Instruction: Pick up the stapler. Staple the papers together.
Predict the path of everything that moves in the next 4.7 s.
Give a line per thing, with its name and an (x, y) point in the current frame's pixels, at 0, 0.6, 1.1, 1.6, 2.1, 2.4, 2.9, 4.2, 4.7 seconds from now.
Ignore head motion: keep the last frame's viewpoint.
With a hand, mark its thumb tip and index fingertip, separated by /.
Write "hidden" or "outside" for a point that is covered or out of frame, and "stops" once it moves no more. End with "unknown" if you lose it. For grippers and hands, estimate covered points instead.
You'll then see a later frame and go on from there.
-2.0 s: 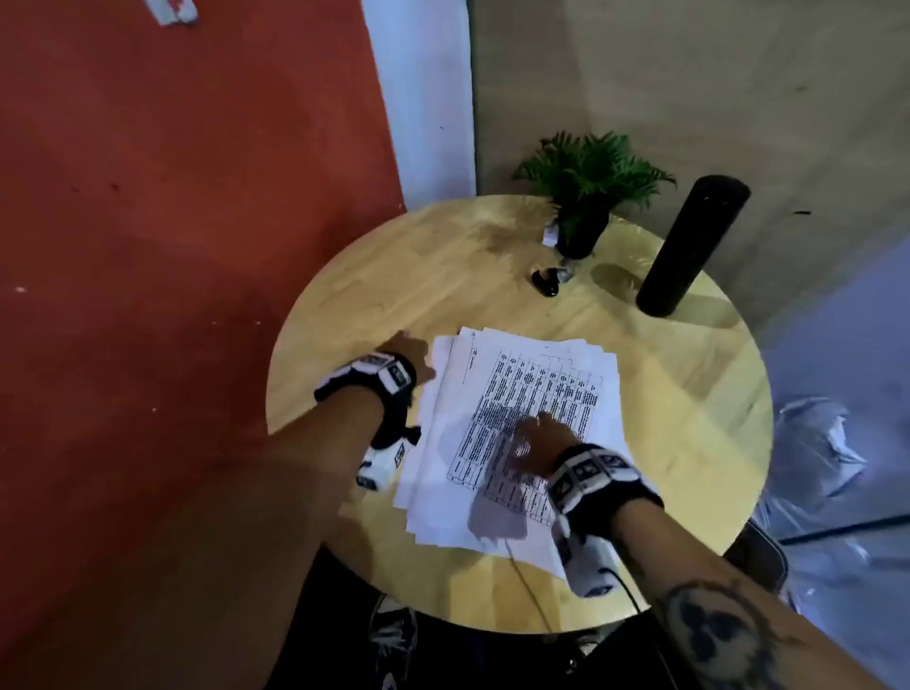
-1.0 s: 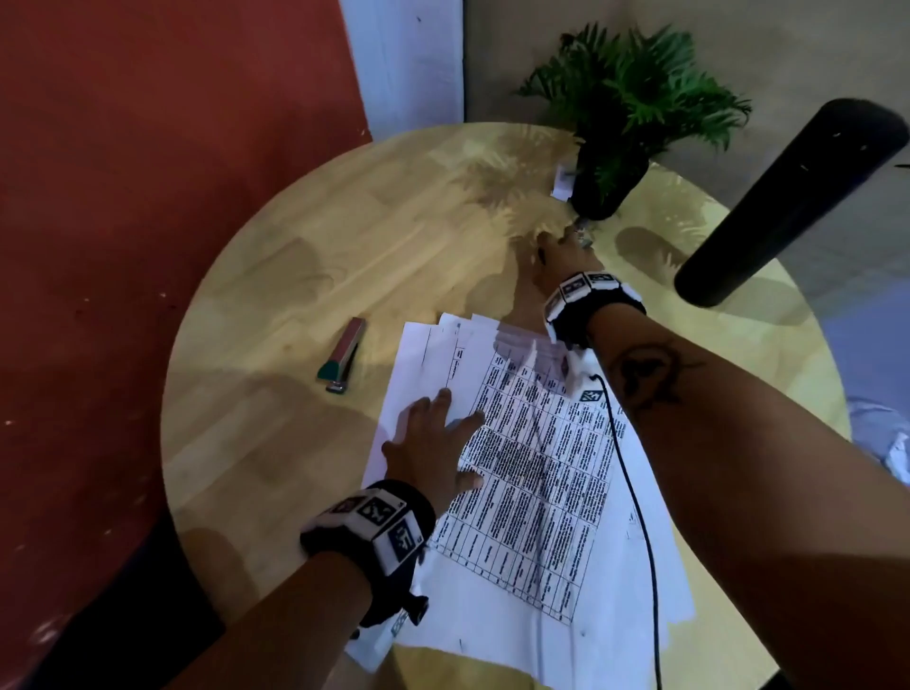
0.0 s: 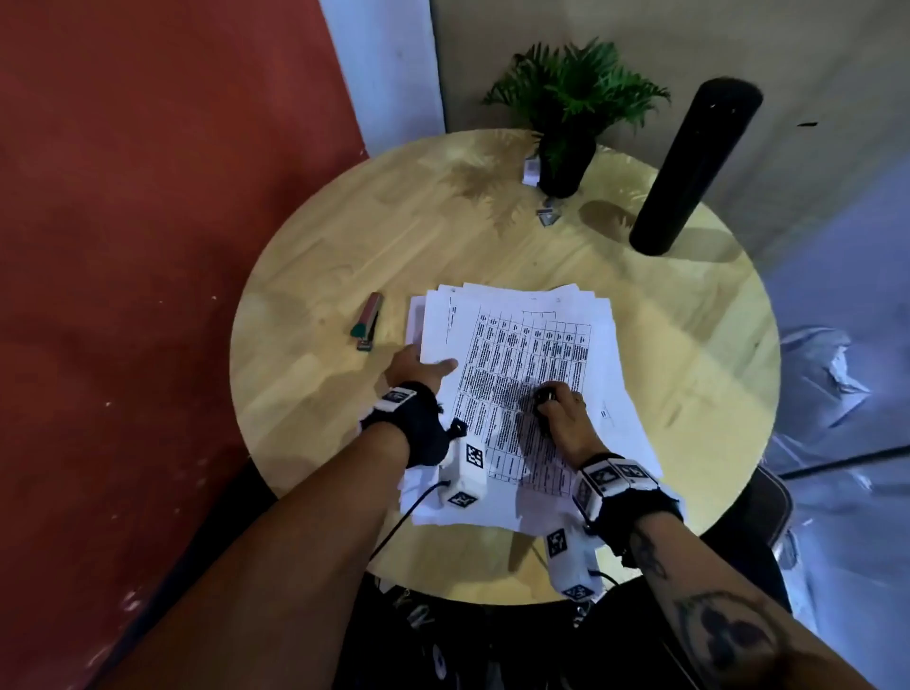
small black stapler: (543, 404) (595, 439) (615, 458) (588, 362) hidden hidden hidden (677, 99) hidden
green and metal stapler: (367, 320) (367, 320) (367, 320) (367, 320) (366, 336) (360, 328) (481, 254) hidden hidden
papers with large dark table: (512, 398) (502, 418) (512, 439) (496, 430) (471, 466) (476, 458) (444, 418) hidden hidden
left hand: (455, 359)/(432, 357) (435, 354)/(418, 361) (433, 392)/(418, 391) (429, 380)/(422, 379) (417, 408)/(403, 431) (411, 413)/(401, 401) (379, 398)/(371, 389) (124, 159)/(173, 146) unknown
right hand: (542, 403)/(533, 396) (591, 424)/(578, 423) (610, 446)/(599, 437) (579, 361)/(573, 362) (354, 318)/(360, 318) (375, 313)/(380, 297) (479, 285)/(474, 261) (708, 84)/(573, 86) unknown

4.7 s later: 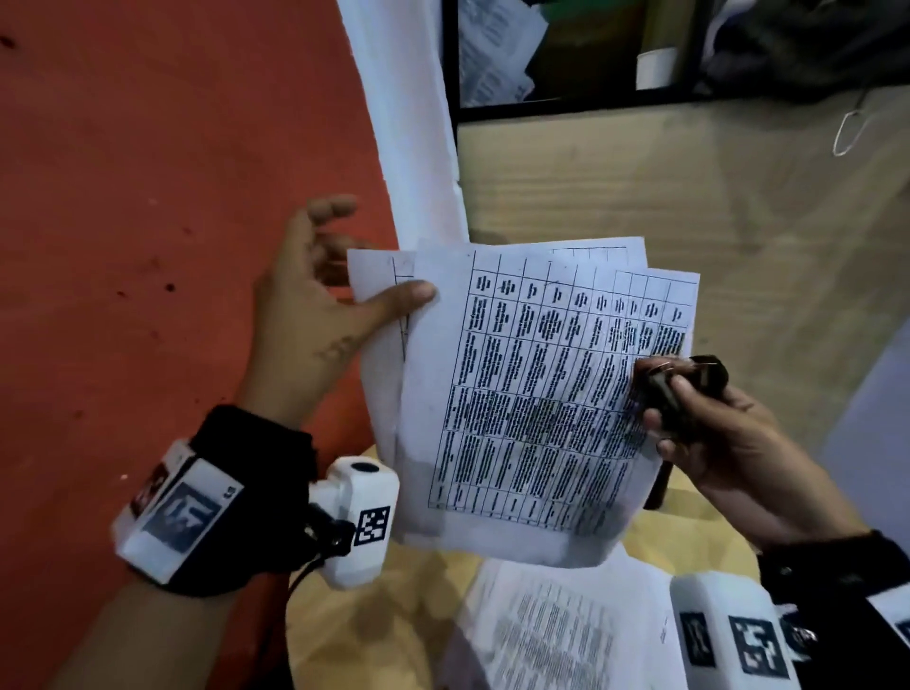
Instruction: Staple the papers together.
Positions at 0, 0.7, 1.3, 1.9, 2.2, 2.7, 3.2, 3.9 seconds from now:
small black stapler: (682, 390) (797, 427) (569, 375) (555, 383) (557, 388) (579, 379) (590, 373) (605, 417)
papers with large dark table: (529, 398) (569, 418) (512, 476) (516, 495) (514, 496) (542, 481) (562, 481) (524, 433)
left hand: (434, 288)/(358, 199) (512, 318)/(524, 306) (512, 349)/(500, 341) (536, 366)/(508, 365) (538, 374)/(512, 386) (538, 378)/(547, 361) (558, 351)/(550, 347) (512, 354)/(487, 366)
right hand: (718, 408)/(652, 363) (772, 407)/(788, 401) (522, 394)/(540, 337) (545, 403)/(536, 353) (551, 399)/(544, 371) (551, 390)/(544, 359) (554, 385)/(558, 348) (572, 434)/(584, 397)

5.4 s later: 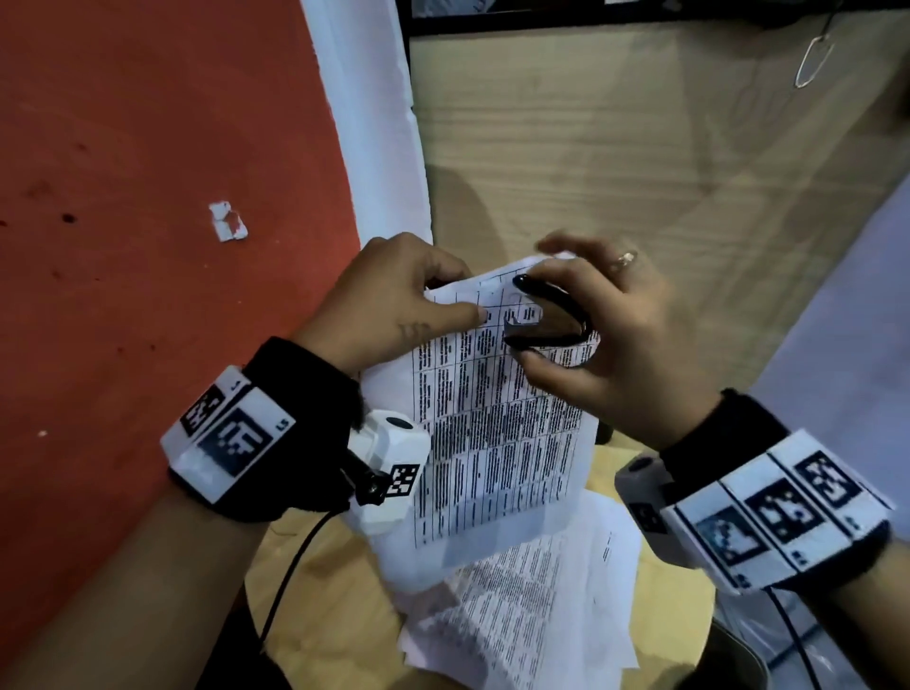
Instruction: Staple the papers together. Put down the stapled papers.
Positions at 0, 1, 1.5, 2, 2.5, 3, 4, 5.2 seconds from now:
small black stapler: (553, 314) (509, 328) (521, 326) (543, 316) (544, 321) (584, 370) (543, 378) (519, 569)
papers with large dark table: (483, 420) (460, 432) (451, 436) (478, 447) (491, 449) (471, 415) (451, 374) (360, 499)
left hand: (490, 310)/(461, 320) (478, 324)/(461, 327) (480, 329)/(484, 321) (501, 313)/(508, 309) (494, 317)/(499, 314) (468, 304)/(465, 299) (413, 419)/(392, 386) (341, 498)/(320, 471)
right hand: (520, 349)/(527, 284) (499, 328)/(486, 295) (499, 333)/(489, 298) (501, 331)/(506, 289) (500, 339)/(510, 279) (540, 367)/(559, 338) (555, 410)/(534, 363) (507, 578)/(522, 566)

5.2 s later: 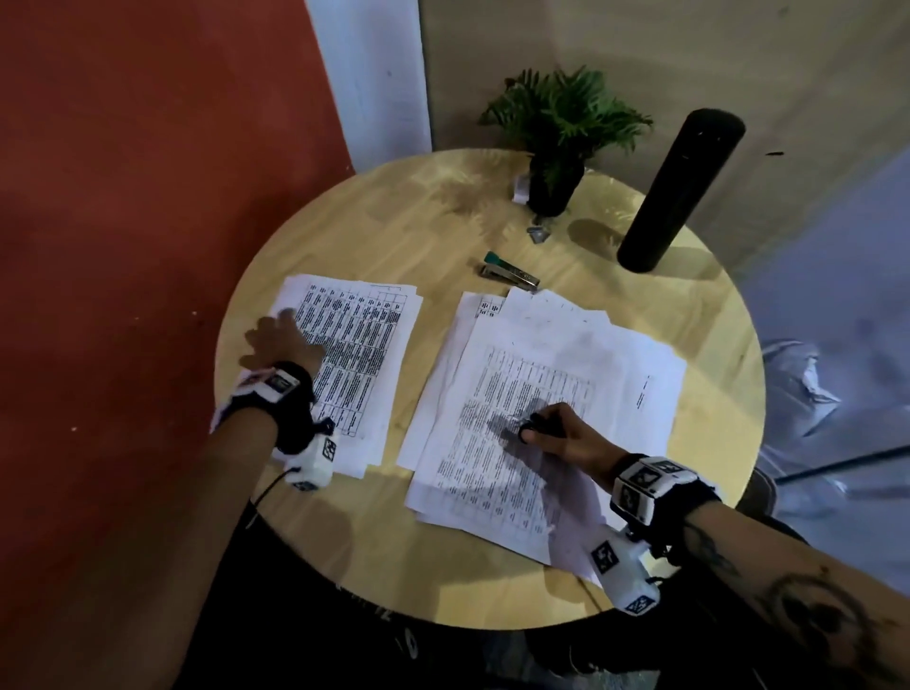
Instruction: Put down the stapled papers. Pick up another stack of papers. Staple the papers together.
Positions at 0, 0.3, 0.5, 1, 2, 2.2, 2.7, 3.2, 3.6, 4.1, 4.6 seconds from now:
small black stapler: (540, 425) (541, 428) (540, 428) (541, 429) (766, 274) (895, 224) outside outside hidden hidden hidden
papers with large dark table: (338, 363) (325, 405) stops
papers with faint printed table: (512, 427) (512, 427) (512, 427) (521, 418) (578, 281) (606, 236) (638, 241) (673, 192) (587, 260) (644, 356) (600, 330)
left hand: (321, 350)/(290, 319) (348, 384)/(343, 371) (444, 363)/(436, 342) (487, 370)/(460, 358) (478, 233)/(456, 229) (528, 168)/(452, 105) outside outside outside unknown
right hand: (526, 435)/(543, 421) (520, 439)/(539, 425) (518, 442)/(541, 425) (520, 440)/(538, 424) (826, 306)/(741, 244) outside/(859, 194) outside outside unknown

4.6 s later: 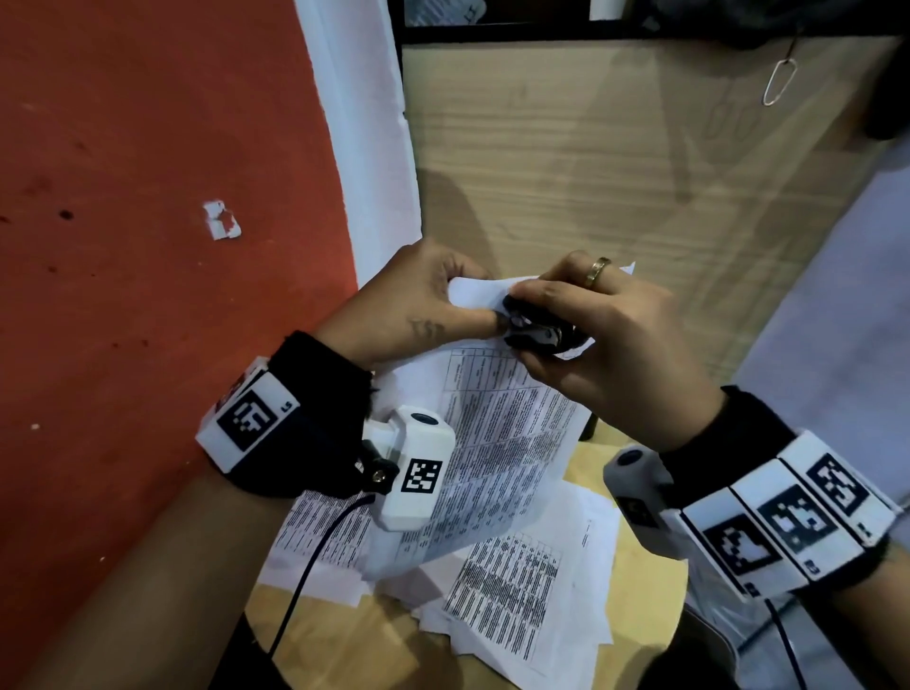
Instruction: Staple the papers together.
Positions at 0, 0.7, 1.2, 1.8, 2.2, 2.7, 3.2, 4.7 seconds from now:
small black stapler: (540, 326) (545, 320) (567, 299) (558, 332) (552, 335) (557, 332) (542, 328) (565, 307)
papers with faint printed table: (483, 427) (489, 429) (515, 417) (475, 392) (476, 407) (493, 393) (506, 458) (499, 408)
left hand: (509, 322)/(503, 326) (518, 323)/(506, 314) (512, 290)/(481, 308) (477, 298)/(463, 298) (491, 317)/(477, 317) (518, 329)/(494, 327) (528, 330)/(516, 337) (527, 302)/(494, 319)
right hand: (517, 340)/(510, 298) (512, 325)/(509, 294) (521, 311)/(528, 273) (531, 350)/(531, 312) (523, 378)/(509, 325) (531, 374)/(516, 315) (522, 338)/(515, 299) (525, 321)/(533, 282)

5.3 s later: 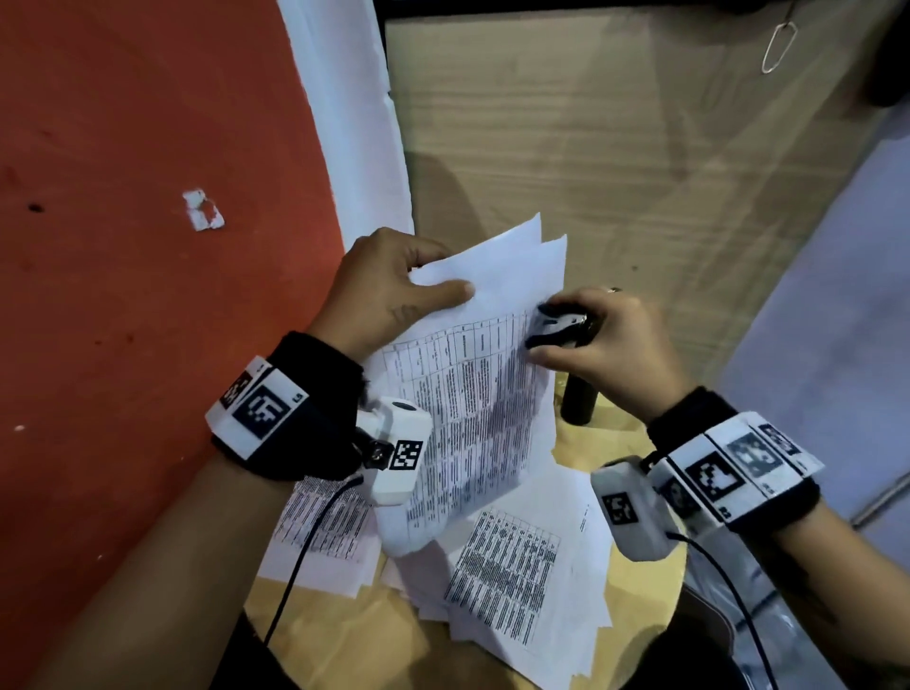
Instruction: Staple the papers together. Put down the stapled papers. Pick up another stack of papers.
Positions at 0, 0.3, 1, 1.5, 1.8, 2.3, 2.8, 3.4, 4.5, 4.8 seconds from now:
small black stapler: (564, 326) (562, 338) (572, 305) (521, 466) (517, 549) (517, 555) (514, 557) (505, 574) (554, 433) (574, 393)
papers with faint printed table: (466, 391) (462, 382) (447, 318) (325, 411) (307, 480) (341, 496) (345, 499) (333, 488) stops
papers with small dark table: (506, 572) (506, 572) (506, 572) (506, 572) (506, 572) (506, 572) (506, 572) (513, 464) (509, 404) (506, 381)
left hand: (476, 282)/(469, 297) (459, 291)/(465, 285) (406, 336)/(398, 314) (274, 376)/(265, 363) (281, 448)/(271, 437) (308, 454)/(293, 426) (354, 502)/(344, 474) (474, 522)/(427, 487) (438, 417)/(441, 403) (422, 359)/(399, 358)
right hand: (522, 355)/(533, 312) (581, 379)/(542, 324) (576, 331)/(561, 288) (512, 458)/(516, 464) (501, 546)/(514, 557) (502, 559)/(519, 552) (500, 557)/(517, 548) (493, 580)/(505, 563) (570, 442)/(551, 422) (598, 417)/(569, 380)

